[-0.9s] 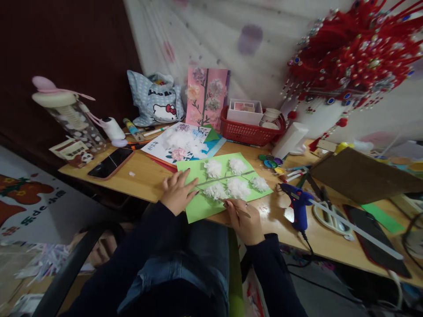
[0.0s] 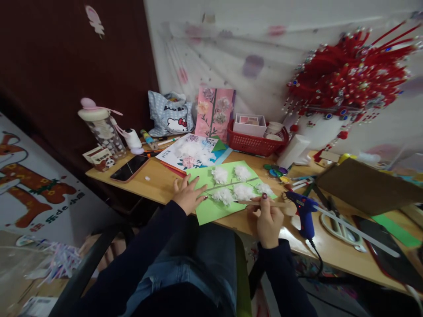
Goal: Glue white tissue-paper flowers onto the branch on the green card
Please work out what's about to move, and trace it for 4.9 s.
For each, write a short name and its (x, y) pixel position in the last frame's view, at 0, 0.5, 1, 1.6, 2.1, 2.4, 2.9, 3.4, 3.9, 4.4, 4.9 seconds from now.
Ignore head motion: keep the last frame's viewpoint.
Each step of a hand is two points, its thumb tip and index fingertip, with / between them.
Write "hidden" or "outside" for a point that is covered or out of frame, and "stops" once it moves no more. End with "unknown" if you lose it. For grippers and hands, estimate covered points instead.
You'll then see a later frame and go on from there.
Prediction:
metal tweezers: (262, 203) (253, 207) (245, 208) (243, 206) (260, 204) (259, 203) (260, 203) (260, 223) (243, 214) (242, 209) (244, 206)
white tissue-paper piece: hidden hidden hidden hidden hidden hidden (185, 170) (227, 209) (227, 200) hidden hidden
left hand: (205, 197)/(207, 189) (201, 193)/(205, 185) (202, 196)/(205, 190) (203, 195)/(207, 190) (190, 176)/(194, 174) (179, 159)/(179, 158) (184, 168)/(183, 170) (225, 209)/(225, 210) (222, 197)/(227, 194) (207, 195)/(211, 189) (206, 195)/(211, 189)
right hand: (263, 197)/(251, 202) (250, 201)/(241, 204) (239, 205)/(234, 206) (237, 203)/(233, 205) (260, 198)/(248, 201) (260, 195)/(249, 202) (262, 196)/(250, 202) (254, 215)/(243, 219) (242, 209)/(235, 211) (236, 205)/(232, 208) (240, 202)/(235, 203)

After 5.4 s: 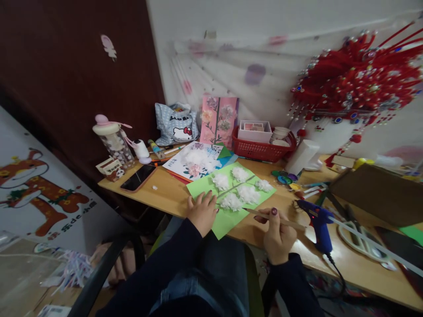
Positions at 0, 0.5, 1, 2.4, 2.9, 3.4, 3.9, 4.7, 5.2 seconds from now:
metal tweezers: (272, 218) (273, 219) (271, 218) (272, 218) (272, 218) (268, 220) (257, 220) (252, 221) (248, 217)
white tissue-paper piece: hidden hidden hidden hidden (192, 159) (193, 165) (231, 207) (233, 209) hidden
left hand: (215, 208)/(220, 202) (190, 163)/(195, 158) (191, 162)/(194, 160) (184, 160)/(183, 157) (188, 167)/(190, 164) (189, 167)/(188, 168) (226, 209)/(225, 208) (217, 198)/(221, 191) (212, 202)/(217, 196)
right hand: (272, 211)/(260, 213) (274, 211)/(260, 213) (271, 210)/(258, 213) (271, 211)/(258, 214) (271, 212)/(259, 215) (265, 213)/(254, 215) (253, 214)/(246, 214) (247, 216)/(243, 217) (244, 213)/(241, 214)

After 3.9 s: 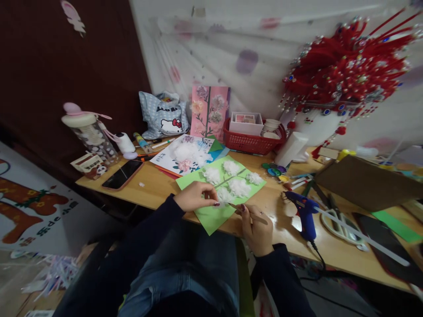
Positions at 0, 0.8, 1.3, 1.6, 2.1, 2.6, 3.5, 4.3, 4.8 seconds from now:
metal tweezers: (247, 213) (243, 215) (239, 211) (238, 207) (246, 211) (249, 217) (252, 218) (240, 216) (237, 209)
white tissue-paper piece: hidden hidden hidden hidden hidden hidden (185, 153) (226, 195) (223, 194)
left hand: (217, 204)/(216, 203) (208, 193)/(213, 185) (203, 197)/(208, 191) (203, 197)/(209, 191) (203, 197)/(209, 191) (196, 190)/(201, 186) (179, 155)/(182, 156) (220, 192)/(223, 194) (209, 190)/(217, 183)
right hand: (244, 208)/(237, 208) (238, 210)/(234, 211) (235, 208)/(232, 208) (234, 206)/(232, 205) (243, 208)/(235, 208) (243, 210)/(236, 210) (248, 209)/(240, 209) (239, 212)/(230, 208) (233, 203)/(227, 201)

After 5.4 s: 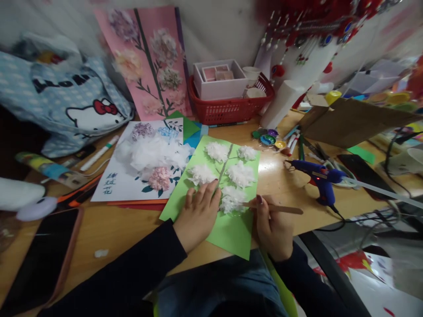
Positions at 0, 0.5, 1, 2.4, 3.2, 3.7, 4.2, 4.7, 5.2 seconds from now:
metal tweezers: (270, 208) (310, 214) (322, 225) (309, 253) (291, 237) (291, 236) (283, 228) (311, 231) (290, 224)
left hand: (213, 203)/(219, 190) (228, 204)/(231, 190) (177, 153)/(183, 148) (243, 206)/(254, 200) (224, 197)/(229, 180) stops
right hand: (259, 201)/(250, 206) (303, 201)/(279, 206) (324, 212)/(298, 213) (296, 239)/(279, 235) (278, 225)/(269, 223) (278, 225)/(268, 224) (267, 217)/(260, 213) (302, 222)/(282, 221) (278, 215)/(266, 213)

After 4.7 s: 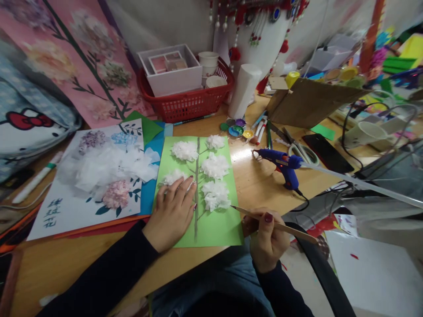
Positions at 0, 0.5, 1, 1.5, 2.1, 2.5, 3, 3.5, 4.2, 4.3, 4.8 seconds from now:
metal tweezers: (272, 223) (254, 219) (267, 209) (277, 207) (277, 209) (275, 210) (276, 209) (279, 211) (273, 206) (268, 204) (258, 193)
white tissue-paper piece: hidden hidden hidden hidden hidden (141, 163) (143, 165) (205, 198) (228, 196) (229, 198) hidden
left hand: (192, 203)/(196, 186) (191, 203)/(196, 186) (191, 203)/(197, 187) (142, 191)/(154, 183) (141, 164)/(141, 165) (133, 162)/(137, 163) (131, 162)/(138, 164) (195, 202)/(199, 202) (219, 199)/(224, 192) (202, 208)/(203, 196) (190, 219)/(189, 202)
right hand: (264, 216)/(249, 217) (243, 212)/(233, 211) (262, 203)/(244, 216) (271, 199)/(252, 203) (267, 201)/(249, 204) (266, 201)/(250, 206) (267, 202)/(250, 207) (273, 204)/(253, 207) (267, 200)/(251, 202) (262, 198)/(247, 200) (249, 189)/(239, 194)

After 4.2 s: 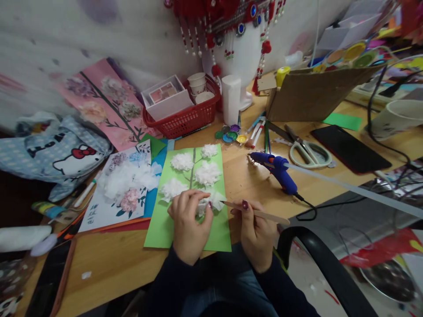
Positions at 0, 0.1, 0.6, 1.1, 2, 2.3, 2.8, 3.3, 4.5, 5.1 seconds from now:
metal tweezers: (254, 211) (249, 210) (240, 198) (223, 189) (251, 191) (252, 191) (253, 193) (253, 194) (238, 206) (225, 194)
white tissue-paper piece: hidden hidden hidden hidden hidden (151, 174) (179, 199) (170, 198) (202, 200) hidden
left hand: (203, 204)/(209, 198) (189, 212)/(191, 201) (181, 223)/(184, 207) (181, 224)/(184, 207) (134, 186)/(138, 181) (144, 174)/(151, 176) (167, 203)/(172, 201) (163, 201)/(165, 202) (183, 215)/(170, 193) (182, 214)/(176, 194)
right hand: (246, 205)/(234, 207) (241, 203)/(231, 205) (230, 194)/(225, 200) (218, 185)/(218, 193) (241, 181)/(238, 192) (241, 183)/(240, 191) (247, 184)/(240, 195) (247, 185)/(240, 197) (228, 203)/(221, 204) (222, 189)/(219, 198)

